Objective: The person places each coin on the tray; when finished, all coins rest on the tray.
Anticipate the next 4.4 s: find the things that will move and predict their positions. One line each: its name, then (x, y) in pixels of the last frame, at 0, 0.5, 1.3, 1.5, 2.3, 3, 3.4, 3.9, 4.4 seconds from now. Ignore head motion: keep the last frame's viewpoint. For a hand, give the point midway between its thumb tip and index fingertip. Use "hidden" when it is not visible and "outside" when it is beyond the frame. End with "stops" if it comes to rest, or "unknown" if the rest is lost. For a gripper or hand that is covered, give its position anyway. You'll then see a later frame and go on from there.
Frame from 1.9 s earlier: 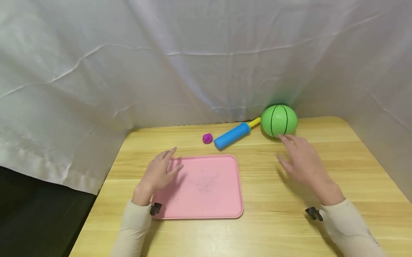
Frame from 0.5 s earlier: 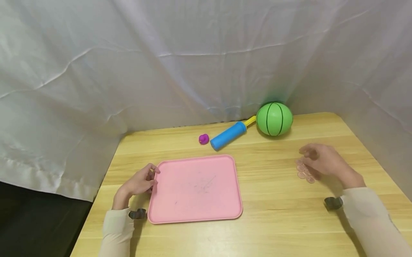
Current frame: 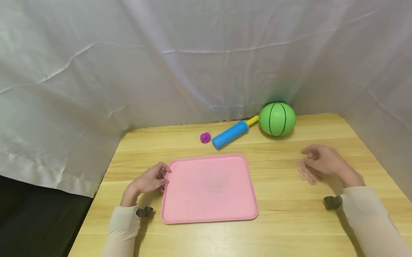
pink tray: (209, 188) (225, 189) (241, 193) (244, 191) (246, 189) stops
left hand: (171, 177) (184, 176) (198, 177) (200, 176) (203, 173) stops
right hand: (303, 156) (303, 155) (295, 149) (284, 148) (229, 156) (214, 169) (215, 166) (247, 156) (267, 156)

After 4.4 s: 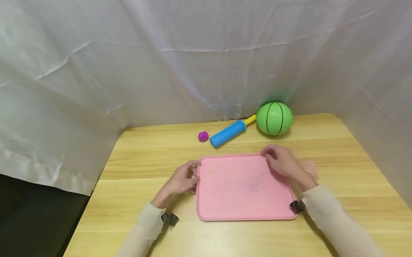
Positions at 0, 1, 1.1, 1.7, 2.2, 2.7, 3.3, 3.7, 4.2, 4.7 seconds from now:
copper coin: hidden hidden hidden hidden hidden hidden (308, 159) (290, 160) (266, 162) (242, 164)
right hand: (264, 155) (286, 146) (290, 147) (311, 154) (310, 160) (308, 160) (306, 157) (294, 151) (269, 156) (243, 162)

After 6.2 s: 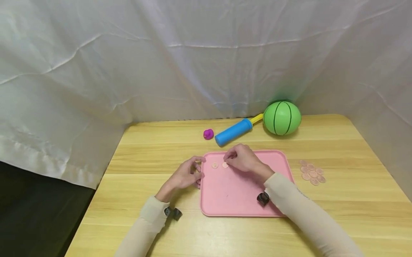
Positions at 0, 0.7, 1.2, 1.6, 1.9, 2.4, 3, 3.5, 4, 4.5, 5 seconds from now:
copper coin: hidden hidden hidden hidden hidden hidden hidden hidden hidden (251, 167) (239, 166)
right hand: (227, 160) (248, 157) (283, 153) (296, 152) (301, 158) (302, 160) (300, 164) (288, 163) (266, 164) (251, 166) (240, 162)

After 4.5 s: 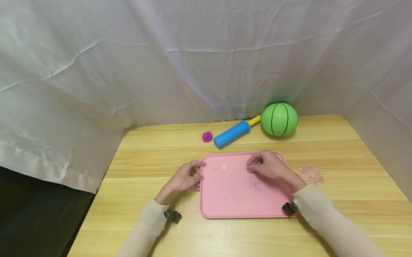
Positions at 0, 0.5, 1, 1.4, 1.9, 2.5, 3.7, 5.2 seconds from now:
copper coin: (249, 168) (238, 167) (235, 167) stops
right hand: (249, 167) (238, 164) (236, 163) (236, 162) (243, 156) (264, 154) (309, 159) (300, 159)

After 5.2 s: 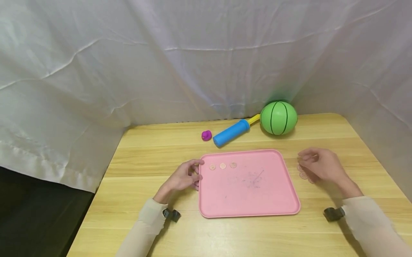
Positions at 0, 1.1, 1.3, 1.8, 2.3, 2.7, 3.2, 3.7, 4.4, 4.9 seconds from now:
right hand: (299, 158) (250, 163) (246, 163) (243, 163) (243, 162) (250, 157) (270, 155) (294, 156) (313, 166) (313, 165)

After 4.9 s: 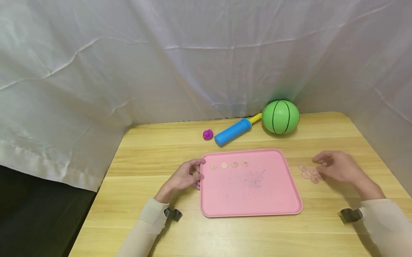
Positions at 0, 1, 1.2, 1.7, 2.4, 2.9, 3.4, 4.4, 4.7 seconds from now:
copper coin: hidden (321, 166) (320, 164) hidden hidden (261, 161) (255, 163) stops
right hand: (316, 165) (319, 165) (318, 164) (299, 157) (277, 156) (260, 161) (256, 161) (256, 160) (260, 158)

